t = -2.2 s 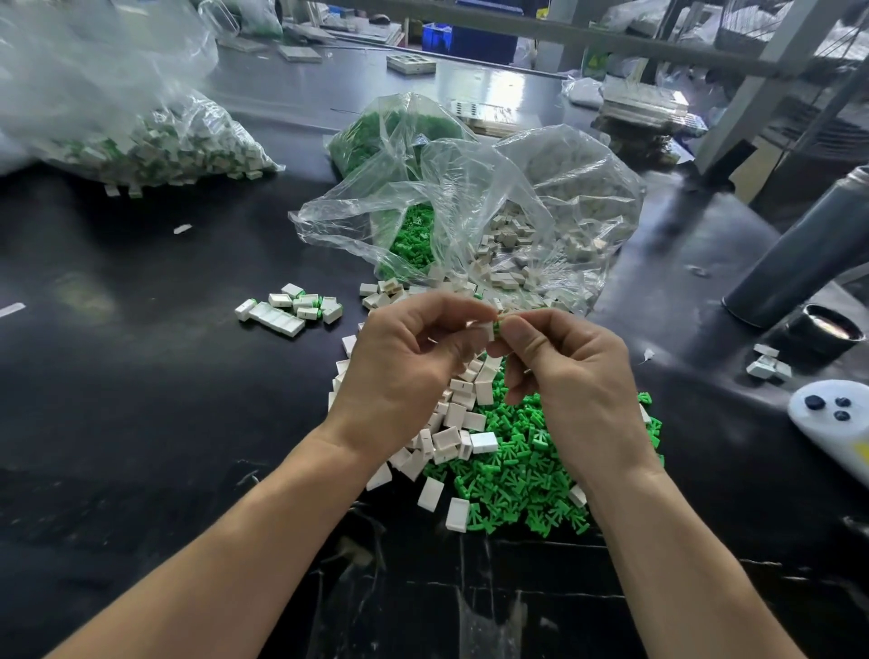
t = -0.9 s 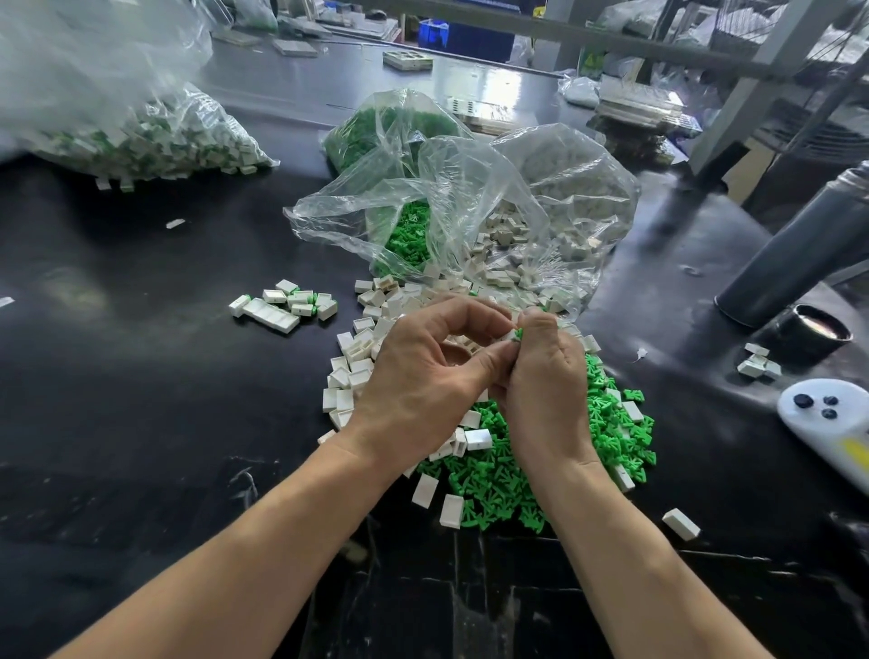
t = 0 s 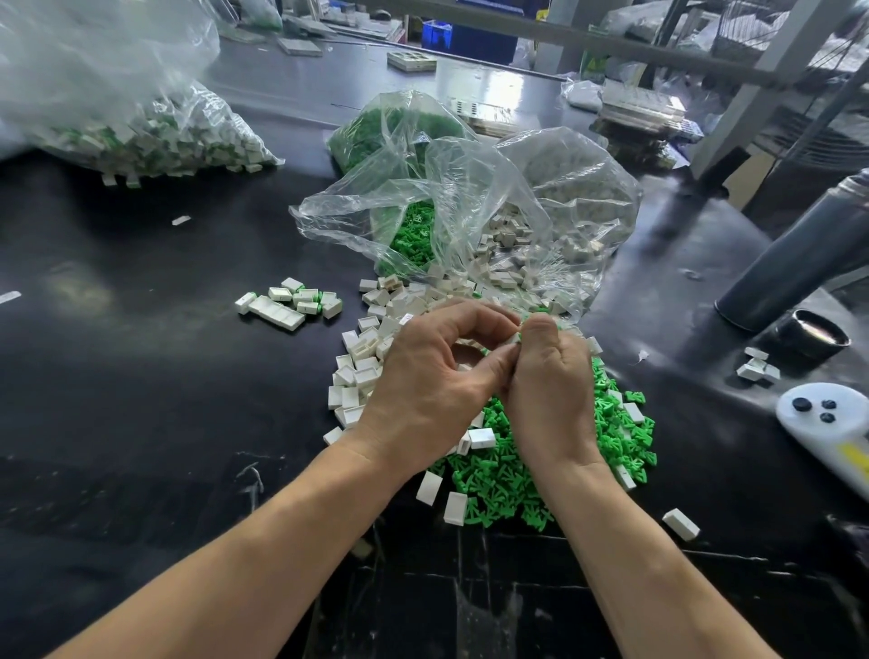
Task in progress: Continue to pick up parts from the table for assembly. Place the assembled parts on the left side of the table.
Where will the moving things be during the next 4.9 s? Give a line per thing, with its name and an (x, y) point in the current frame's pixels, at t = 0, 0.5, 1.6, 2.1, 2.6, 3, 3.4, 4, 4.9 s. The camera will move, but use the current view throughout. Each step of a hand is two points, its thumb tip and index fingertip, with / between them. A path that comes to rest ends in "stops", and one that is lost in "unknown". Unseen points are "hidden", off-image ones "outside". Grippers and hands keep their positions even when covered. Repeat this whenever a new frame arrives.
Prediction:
white plastic housing: (511, 338) (490, 318) hidden hidden (298, 332) stops
green plastic clip: (519, 337) (500, 318) hidden hidden hidden hidden hidden hidden (308, 327)
white plastic housing: hidden hidden hidden hidden (405, 322) (405, 323) (403, 319) (407, 298) (472, 316)
green plastic clip: hidden hidden hidden hidden hidden hidden (518, 340) (514, 322) (489, 315)
left hand: (516, 353)/(518, 345) (497, 331)/(496, 322) (332, 299)/(333, 291) (397, 301)/(388, 311) (415, 317)/(410, 317) (407, 322)/(406, 315) (398, 317)/(411, 300) (416, 301)/(409, 283) (463, 318)/(467, 309)
right hand: (530, 308)/(467, 318) (537, 292)/(499, 337) (512, 313)/(511, 331) (540, 310)/(537, 324) (527, 349)/(529, 352) (513, 373)/(514, 370) (521, 339)/(518, 334) (520, 329)/(518, 307) (490, 327)/(499, 312)

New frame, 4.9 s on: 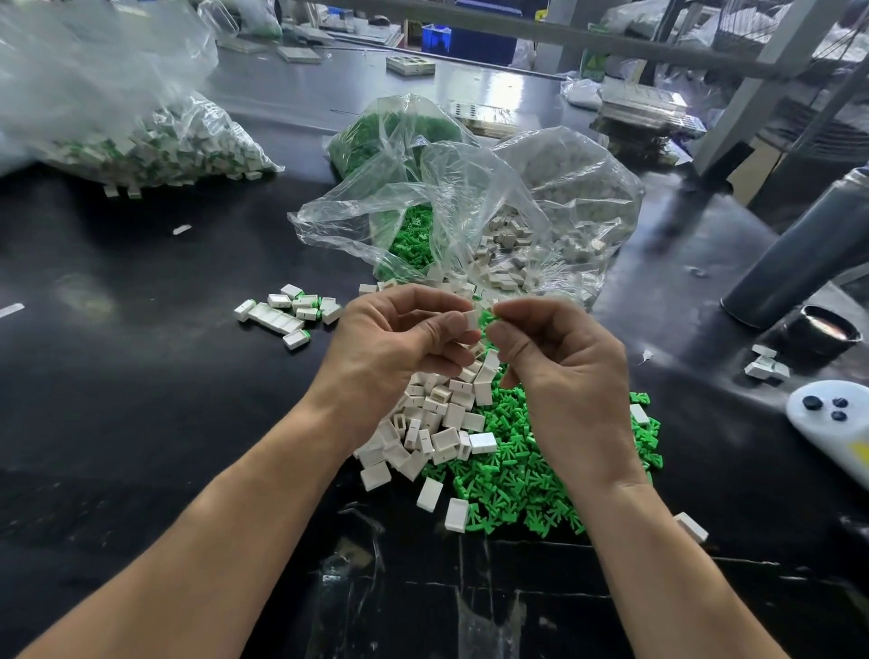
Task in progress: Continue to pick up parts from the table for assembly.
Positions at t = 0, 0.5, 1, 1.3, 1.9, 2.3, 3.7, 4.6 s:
white plastic housing: (470, 319) (468, 326) (466, 328) (466, 334) (472, 332) (464, 315) (514, 338) (517, 343)
green plastic clip: (486, 318) (486, 326) (479, 330) (481, 333) (484, 330) (482, 318) (528, 338) (526, 341)
left hand: (460, 322)/(465, 313) (466, 336)/(469, 319) (461, 336)/(469, 326) (455, 342)/(468, 331) (465, 343)/(476, 335) (464, 323)/(471, 314) (516, 346)/(515, 338) (519, 353)/(516, 344)
right hand: (487, 330)/(496, 315) (483, 341)/(489, 325) (480, 341)/(481, 335) (482, 347)/(480, 339) (484, 343)/(484, 339) (505, 321)/(490, 307) (534, 302)/(481, 349) (536, 306)/(478, 322)

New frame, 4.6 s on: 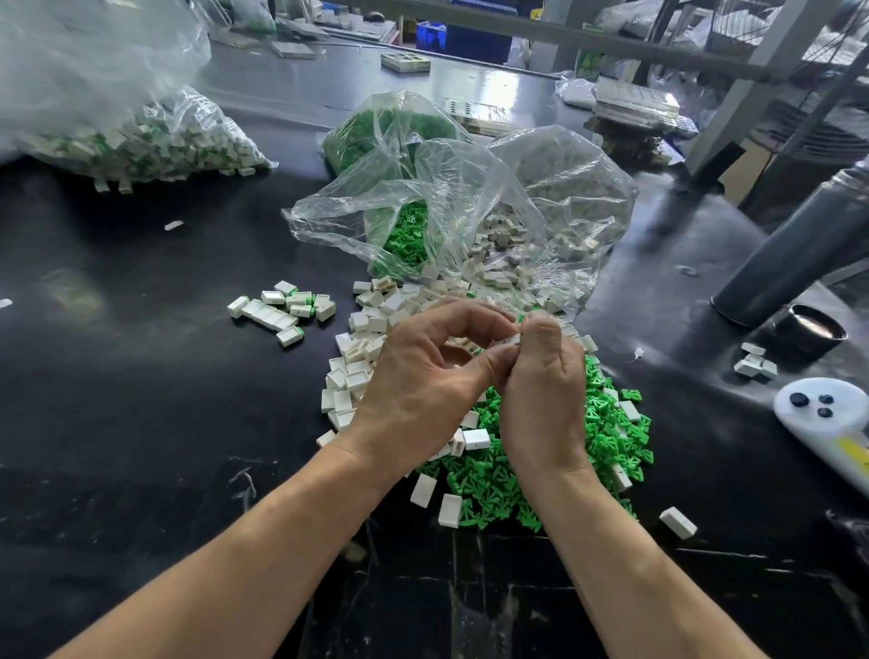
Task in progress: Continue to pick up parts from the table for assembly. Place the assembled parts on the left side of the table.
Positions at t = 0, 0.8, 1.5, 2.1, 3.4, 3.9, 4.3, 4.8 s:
white plastic housing: (511, 340) (503, 339) (463, 312) (461, 321) hidden hidden hidden hidden
green plastic clip: (520, 338) (498, 323) (479, 311) (479, 319) hidden hidden hidden hidden
white plastic housing: hidden hidden hidden hidden hidden (368, 291) (407, 289) (417, 296)
left hand: (513, 350)/(510, 341) (508, 349)/(507, 341) (475, 324)/(471, 311) (476, 331)/(470, 311) (371, 315)/(364, 304) (371, 283)/(367, 297) (400, 292)/(399, 279) (423, 308)/(419, 285)
right hand: (530, 304)/(472, 319) (528, 302)/(466, 322) (487, 318)/(482, 309) (491, 318)/(486, 325) (529, 315)/(524, 330) (522, 358)/(524, 355) (513, 360)/(520, 364) (532, 315)/(528, 323)

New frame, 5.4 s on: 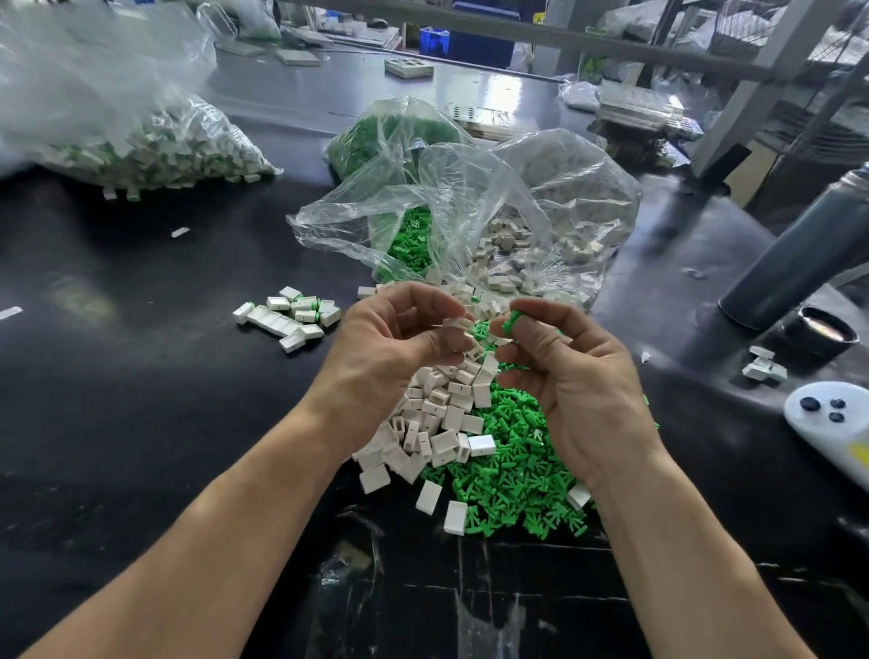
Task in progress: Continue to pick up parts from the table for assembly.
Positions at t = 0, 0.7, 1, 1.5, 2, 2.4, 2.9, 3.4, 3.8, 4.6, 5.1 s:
white plastic housing: (456, 323) (469, 334) (463, 335) (462, 340) (461, 349) (464, 353) (465, 348) (464, 336) (476, 336) (497, 335) (505, 339)
green plastic clip: (511, 321) (490, 323) (484, 328) (480, 330) (475, 341) (477, 346) (479, 341) (480, 337) (491, 339) (512, 335) (516, 337)
left hand: (466, 338)/(460, 315) (476, 344)/(473, 323) (472, 343)/(469, 323) (464, 348)/(468, 330) (453, 357)/(465, 338) (455, 360)/(470, 344) (450, 357)/(466, 338) (462, 348)/(476, 323) (470, 349)/(484, 327) (503, 344)/(501, 335) (511, 351)/(510, 342)
right hand: (517, 326)/(512, 309) (498, 325)/(495, 318) (490, 332)/(490, 334) (481, 342)/(483, 340) (476, 352)/(478, 354) (477, 355)/(479, 359) (480, 349)/(481, 358) (486, 339)/(480, 356) (495, 337)/(486, 350) (530, 285)/(465, 365) (526, 306)/(471, 349)

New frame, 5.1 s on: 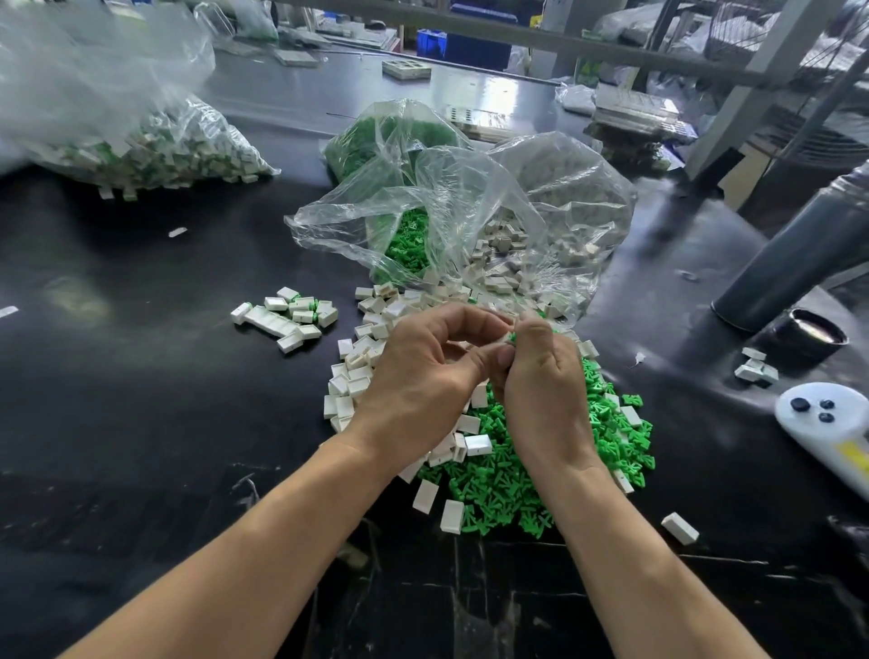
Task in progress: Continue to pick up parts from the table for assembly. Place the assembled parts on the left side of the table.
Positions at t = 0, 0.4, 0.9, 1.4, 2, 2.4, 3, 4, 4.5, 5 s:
white plastic housing: (501, 340) (494, 338) (494, 333) (464, 317) hidden hidden hidden hidden hidden hidden
green plastic clip: (512, 337) (502, 335) (488, 325) (475, 315) hidden hidden hidden hidden hidden hidden
white plastic housing: hidden hidden hidden hidden hidden hidden hidden (374, 328) (370, 322) (409, 302)
left hand: (507, 352)/(506, 342) (501, 349)/(504, 345) (495, 342)/(501, 340) (474, 326)/(473, 315) (418, 317)/(415, 295) (327, 309)/(322, 308) (323, 319)/(348, 317) (371, 320)/(369, 312) (372, 326)/(365, 310) (412, 310)/(413, 293)
right hand: (522, 307)/(468, 349) (523, 311)/(472, 370) (521, 302)/(469, 365) (481, 319)/(478, 312) (511, 319)/(510, 325) (527, 317)/(527, 335) (543, 338)/(539, 337) (530, 359)/(528, 354) (534, 346)/(531, 347) (543, 317)/(532, 315)

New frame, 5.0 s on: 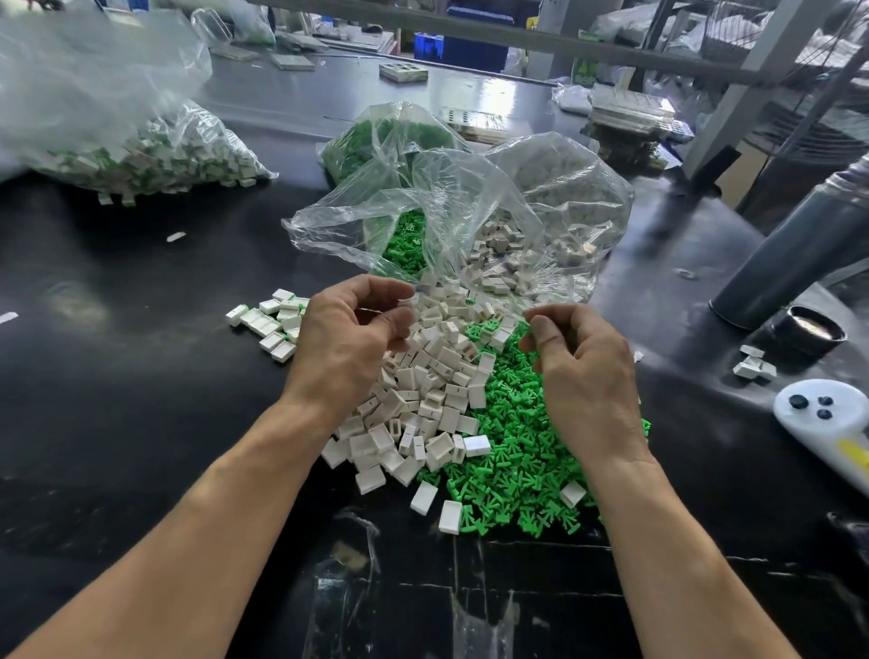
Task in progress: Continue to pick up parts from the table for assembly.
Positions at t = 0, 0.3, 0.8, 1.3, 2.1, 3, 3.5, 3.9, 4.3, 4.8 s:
white plastic housing: (406, 304) (430, 306) (459, 318) (458, 324) (461, 327) (469, 333) (465, 332) (454, 334) (452, 331) (461, 331)
green plastic clip: (524, 325) (498, 318) (479, 315) (477, 324) (481, 323) (483, 326) (476, 328) (468, 342) (466, 337) (476, 333)
left hand: (409, 312)/(410, 295) (432, 314)/(431, 295) (456, 326)/(454, 312) (460, 328)/(454, 316) (461, 332)/(459, 321) (464, 339)/(466, 328) (466, 338)/(462, 331) (454, 342)/(458, 325) stops
right hand: (539, 318)/(528, 315) (511, 327)/(506, 309) (489, 326)/(487, 312) (483, 331)/(483, 319) (488, 325)/(488, 321) (490, 325)/(484, 326) (485, 329)/(482, 329) (464, 354)/(468, 351) (465, 347)/(468, 346) (474, 348)/(474, 341)

